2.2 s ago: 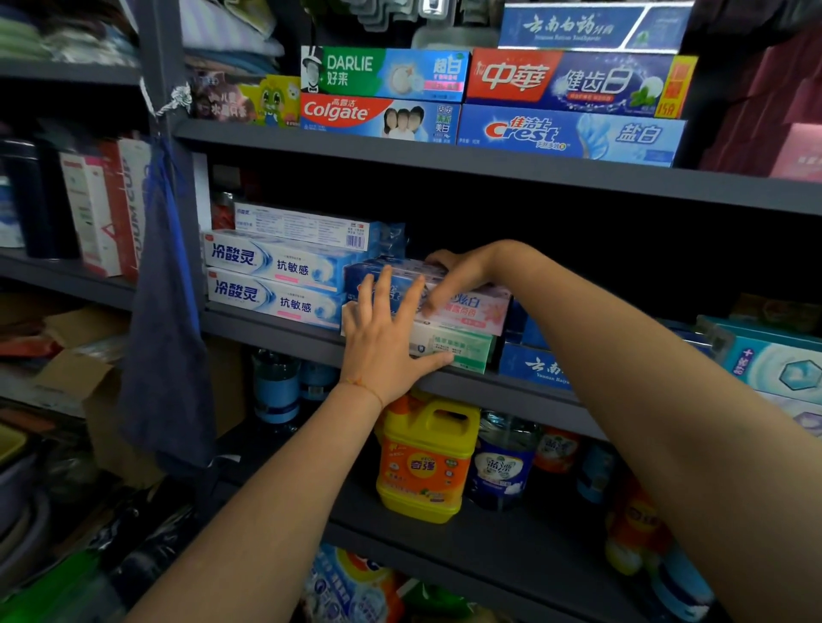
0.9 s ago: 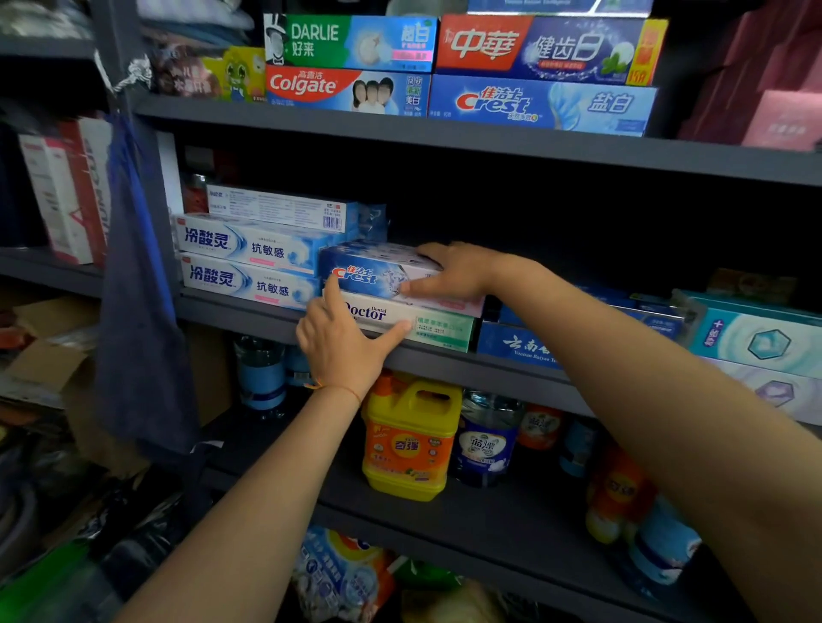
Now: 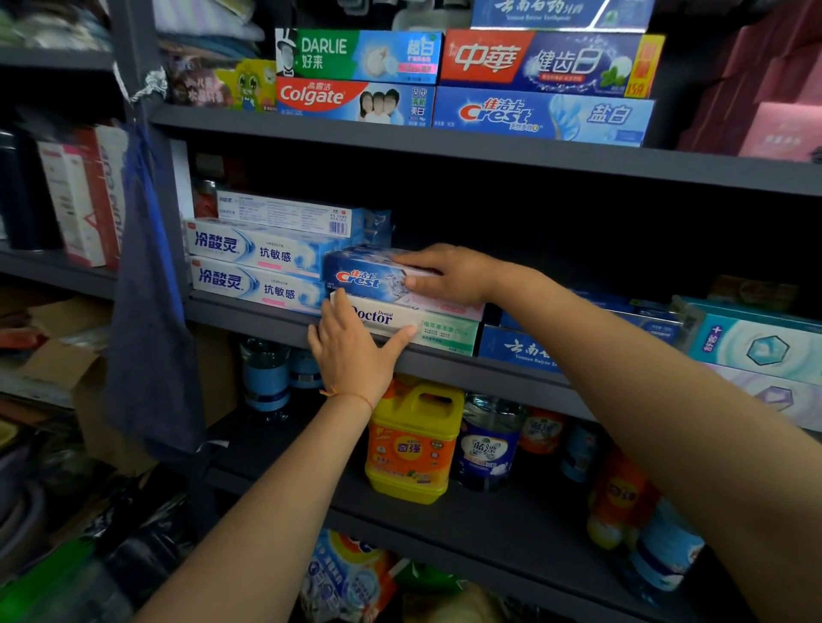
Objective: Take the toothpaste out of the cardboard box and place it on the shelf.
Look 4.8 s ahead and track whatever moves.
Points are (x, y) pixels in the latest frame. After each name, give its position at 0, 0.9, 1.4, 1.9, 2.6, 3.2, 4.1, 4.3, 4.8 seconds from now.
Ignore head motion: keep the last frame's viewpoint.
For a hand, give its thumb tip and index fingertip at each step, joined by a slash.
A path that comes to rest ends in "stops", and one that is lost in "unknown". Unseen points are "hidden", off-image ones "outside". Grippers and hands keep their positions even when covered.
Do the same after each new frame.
left hand: (413, 322)/(333, 288) (414, 329)/(366, 303) (422, 335)/(392, 315) (414, 302)/(401, 259) (414, 311)/(397, 270) (417, 307)/(399, 264) (410, 338)/(365, 297) (409, 338)/(362, 297) (415, 338)/(369, 293)
right hand: (404, 279)/(397, 254) (400, 271)/(398, 268) (400, 264)/(398, 253) (408, 257)/(429, 258) (404, 255)/(424, 247) (402, 256)/(421, 257) (438, 303)/(444, 260) (437, 302)/(443, 259) (459, 316)/(456, 258)

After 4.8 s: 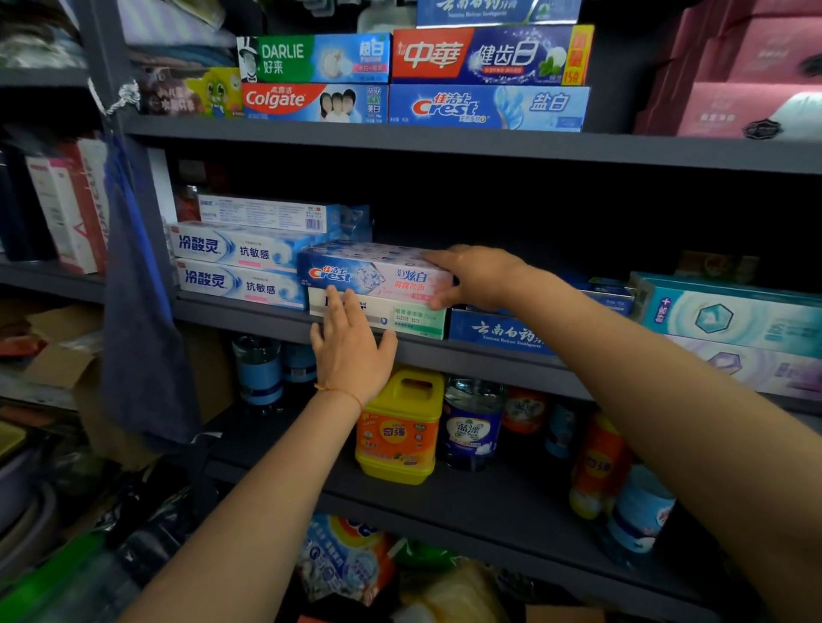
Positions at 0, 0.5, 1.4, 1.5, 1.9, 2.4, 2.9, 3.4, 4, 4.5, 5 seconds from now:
small blue Yunnan Baiyao toothpaste box: (520, 294) (520, 294) (520, 294) (520, 294) (520, 294) (521, 297) (521, 299) (455, 257) (395, 227) (381, 243) (376, 242)
left hand: (388, 324)/(343, 285) (437, 307)/(430, 257) (455, 297)/(456, 261) (467, 296)/(470, 261) (441, 299)/(460, 257) (443, 297)/(460, 255) (451, 304)/(464, 253) (428, 247)/(431, 240) (375, 298)/(362, 283) (381, 287)/(360, 249) (428, 307)/(437, 284)
right hand: (429, 302)/(425, 247) (487, 308)/(504, 252) (501, 273)/(528, 251) (505, 277)/(531, 266) (514, 281)/(532, 263) (552, 289)/(546, 268) (540, 307)/(544, 275) (484, 263)/(484, 247) (442, 235)/(456, 239) (430, 247)/(447, 244) (526, 279)/(545, 269)

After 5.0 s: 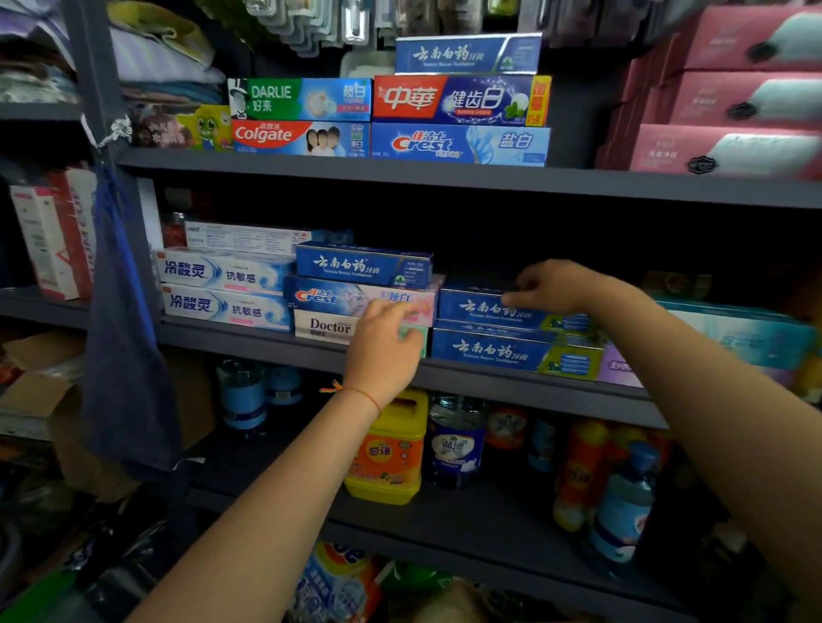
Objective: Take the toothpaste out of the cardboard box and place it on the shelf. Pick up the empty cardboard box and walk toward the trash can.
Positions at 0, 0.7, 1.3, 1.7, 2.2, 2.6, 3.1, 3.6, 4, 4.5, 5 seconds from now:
long blue and green Yunnan Baiyao toothpaste box: (514, 311) (516, 317) (517, 319) (518, 318) (519, 318) (517, 319) (534, 299) stops
left hand: (411, 326)/(419, 305) (441, 355)/(433, 325) (447, 365)/(433, 327) (447, 367)/(433, 326) (448, 366)/(433, 326) (440, 361)/(437, 343) (523, 280)/(506, 299) (644, 104)/(648, 129) outside outside outside
right hand: (502, 299)/(520, 289) (515, 312)/(519, 291) (545, 307)/(543, 295) (546, 308)/(541, 294) (547, 307)/(542, 293) (548, 310)/(549, 294) (604, 271)/(588, 261) (743, 124)/(693, 148) outside outside unknown

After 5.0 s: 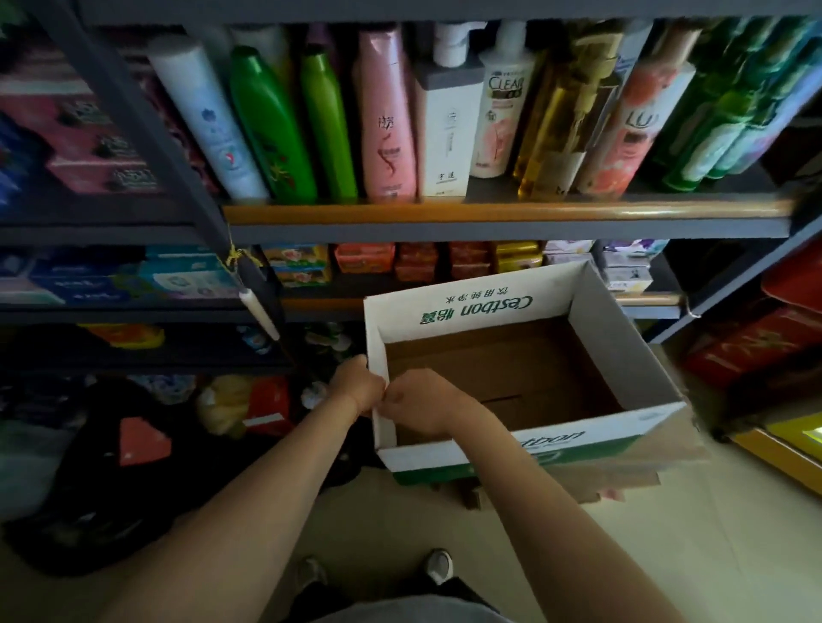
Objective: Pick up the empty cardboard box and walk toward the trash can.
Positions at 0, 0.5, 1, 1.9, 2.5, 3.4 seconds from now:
white and green cardboard box: (507, 372) (283, 459) outside outside outside outside
left hand: (378, 382)/(379, 373) (99, 407)/(118, 378) outside outside outside outside
right hand: (387, 399)/(403, 417) (275, 370)/(292, 362) outside outside outside outside

